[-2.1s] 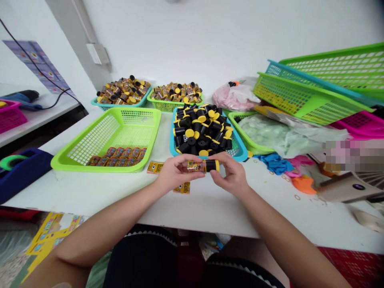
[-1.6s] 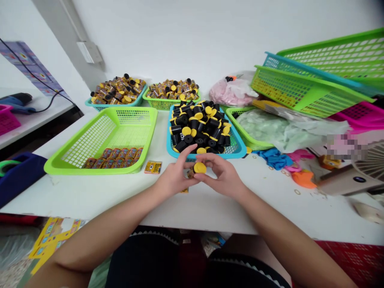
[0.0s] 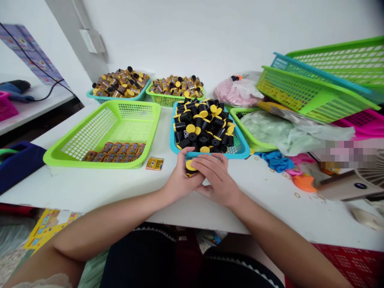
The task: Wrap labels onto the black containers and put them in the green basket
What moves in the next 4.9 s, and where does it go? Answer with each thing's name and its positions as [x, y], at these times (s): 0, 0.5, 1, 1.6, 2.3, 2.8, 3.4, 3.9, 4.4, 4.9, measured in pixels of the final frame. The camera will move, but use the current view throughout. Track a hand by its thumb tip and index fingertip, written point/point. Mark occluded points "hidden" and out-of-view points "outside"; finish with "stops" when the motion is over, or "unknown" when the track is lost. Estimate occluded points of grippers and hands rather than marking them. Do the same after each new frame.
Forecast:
black container with yellow lid: [191, 167] [198, 173] [193, 171] [192, 168] hidden hidden hidden hidden hidden hidden
black container with yellow lid: hidden hidden hidden hidden [204, 150] [216, 154] [215, 156] [226, 151] [216, 164] [206, 164]
yellow printed label sleeve: hidden hidden hidden hidden [181, 182] [187, 185] [186, 180] [202, 161] [205, 168] [201, 168]
left hand: [205, 174]/[194, 152] [195, 179]/[194, 147] [198, 176]/[191, 143] [200, 175]/[194, 151] [106, 142]/[105, 144] [190, 208]/[187, 179] [178, 186]/[189, 181] [205, 160]/[202, 171] [204, 172]/[209, 159] [208, 177]/[203, 142]
right hand: [193, 182]/[192, 164] [198, 180]/[197, 170] [192, 188]/[193, 166] [195, 180]/[197, 162] [196, 155]/[199, 150] [207, 154]/[210, 149] [209, 154]/[209, 149] [230, 156]/[224, 144] [218, 171]/[213, 157] [211, 170]/[208, 164]

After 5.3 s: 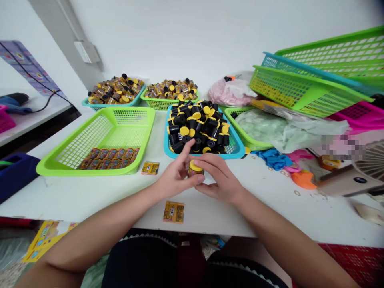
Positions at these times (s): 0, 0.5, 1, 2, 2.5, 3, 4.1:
black container with yellow lid: [196, 168] [191, 172] [191, 165] [139, 141] stops
black container with yellow lid: hidden hidden hidden hidden [225, 138] [222, 139] [215, 154]
yellow printed label sleeve: [174, 212] [174, 212] [174, 212] [174, 212] [174, 212] [177, 225] [199, 162]
left hand: [204, 177]/[192, 138] [203, 181]/[194, 143] [202, 173]/[194, 155] [146, 138]/[143, 138] [148, 130]/[145, 123] [165, 252]/[179, 231] [199, 158]/[201, 161]
right hand: [195, 180]/[193, 164] [192, 182]/[188, 170] [195, 177]/[193, 164] [211, 147]/[208, 145] [222, 141]/[225, 134] [221, 143]/[221, 135] [219, 164]/[218, 148]

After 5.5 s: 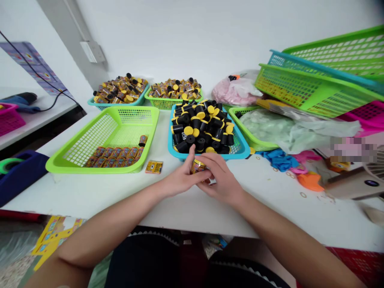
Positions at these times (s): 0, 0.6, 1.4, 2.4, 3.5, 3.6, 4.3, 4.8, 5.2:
black container with yellow lid: [199, 166] [196, 172] [196, 172] [133, 139] [136, 144] stops
black container with yellow lid: hidden hidden hidden [214, 148] [218, 146] [218, 146] [217, 146] [224, 142] [225, 153]
yellow printed label sleeve: [196, 169] [195, 177] [190, 174] hidden hidden hidden hidden hidden hidden
yellow printed label sleeve: hidden hidden hidden [184, 176] [184, 173] [183, 175] [186, 181] [197, 157] [197, 163]
left hand: [211, 174]/[192, 144] [211, 182]/[194, 145] [210, 188]/[200, 151] [141, 138]/[136, 139] [193, 205]/[195, 183] [192, 218]/[196, 193] [179, 181]/[189, 182] [204, 163]/[205, 159] [202, 165]/[198, 142]
right hand: [198, 176]/[195, 160] [195, 185]/[193, 172] [197, 183]/[197, 173] [207, 146]/[210, 149] [214, 147]/[217, 139] [213, 148]/[216, 139] [213, 149]/[215, 141] [220, 148]/[225, 136] [231, 156]/[224, 144]

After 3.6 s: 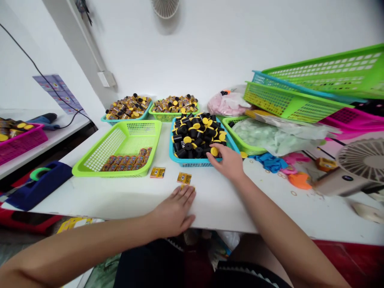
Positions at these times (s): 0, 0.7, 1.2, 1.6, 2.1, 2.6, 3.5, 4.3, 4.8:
black container with yellow lid: [213, 151] [212, 151] [217, 147] [216, 156] [215, 160] [210, 164] [211, 159] [200, 162] [197, 166]
yellow printed label sleeve: [184, 178] [187, 183] [194, 160] [195, 166] [201, 173] [200, 171] [200, 168] [192, 166] [190, 167]
left hand: [193, 216]/[196, 194] [180, 183]/[189, 185] [199, 165]/[200, 161] [199, 167]/[196, 148] [204, 176]/[203, 158] [196, 173]/[194, 146] [191, 167]/[194, 146] [200, 172]/[193, 145] [201, 173]/[187, 140]
right hand: [209, 153]/[211, 146] [208, 154]/[210, 147] [214, 153]/[218, 142] [220, 157]/[216, 149] [218, 161]/[212, 152] [214, 164]/[207, 157] [215, 157]/[211, 152] [200, 168]/[201, 157] [206, 175]/[197, 165]

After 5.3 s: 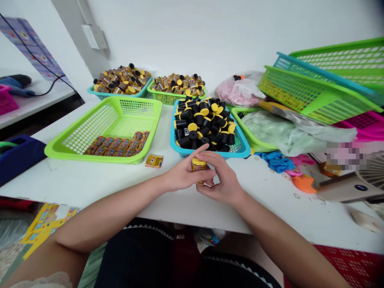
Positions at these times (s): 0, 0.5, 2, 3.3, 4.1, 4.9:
black container with yellow lid: [199, 166] [198, 167] [128, 120] [130, 134] stops
black container with yellow lid: hidden hidden hidden [227, 144] [233, 147] [217, 155]
yellow printed label sleeve: hidden hidden [183, 175] [188, 200] [206, 165] [194, 159]
yellow printed label sleeve: [188, 179] [188, 179] [188, 179] [191, 204] [189, 184] [189, 184]
left hand: [217, 174]/[209, 143] [214, 178]/[200, 137] [139, 123]/[134, 121] [182, 223]/[194, 214] [204, 163]/[206, 150] [208, 166]/[194, 136]
right hand: [201, 178]/[198, 159] [199, 178]/[200, 166] [200, 144]/[200, 137] [214, 149]/[216, 138] [235, 145]/[228, 141] [212, 163]/[212, 147]

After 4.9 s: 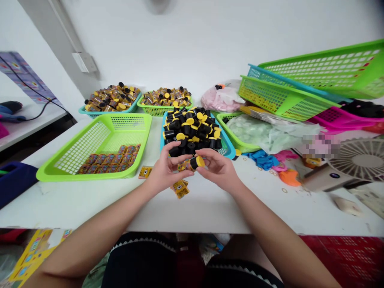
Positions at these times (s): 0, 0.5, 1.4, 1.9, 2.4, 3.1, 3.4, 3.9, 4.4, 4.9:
black container with yellow lid: [196, 162] [194, 167] [187, 167] [186, 171] [103, 128] [112, 144] [115, 150] stops
black container with yellow lid: hidden hidden hidden hidden hidden [209, 147] [206, 156] [201, 159] [208, 148] [201, 158]
yellow printed label sleeve: [179, 187] [179, 187] [179, 187] [179, 187] [179, 187] [179, 187] [180, 185] [180, 205] [196, 158] [189, 164]
yellow printed label sleeve: [181, 190] [181, 190] [181, 190] [181, 190] [181, 190] [181, 190] [181, 190] [180, 214] [176, 211] [176, 211]
left hand: [195, 173]/[181, 146] [193, 177]/[187, 154] [196, 172]/[176, 146] [194, 180]/[187, 149] [114, 131]/[112, 132] [129, 141]/[133, 134] [185, 231]/[185, 197] [167, 212]/[183, 199] [195, 157]/[197, 160] [186, 162]/[194, 152]
right hand: [198, 169]/[197, 154] [196, 170]/[197, 157] [188, 177]/[186, 164] [189, 185]/[190, 171] [189, 150]/[191, 142] [206, 150]/[207, 136] [200, 162]/[203, 147] [197, 166]/[195, 153] [209, 154]/[213, 139] [206, 161]/[202, 151]

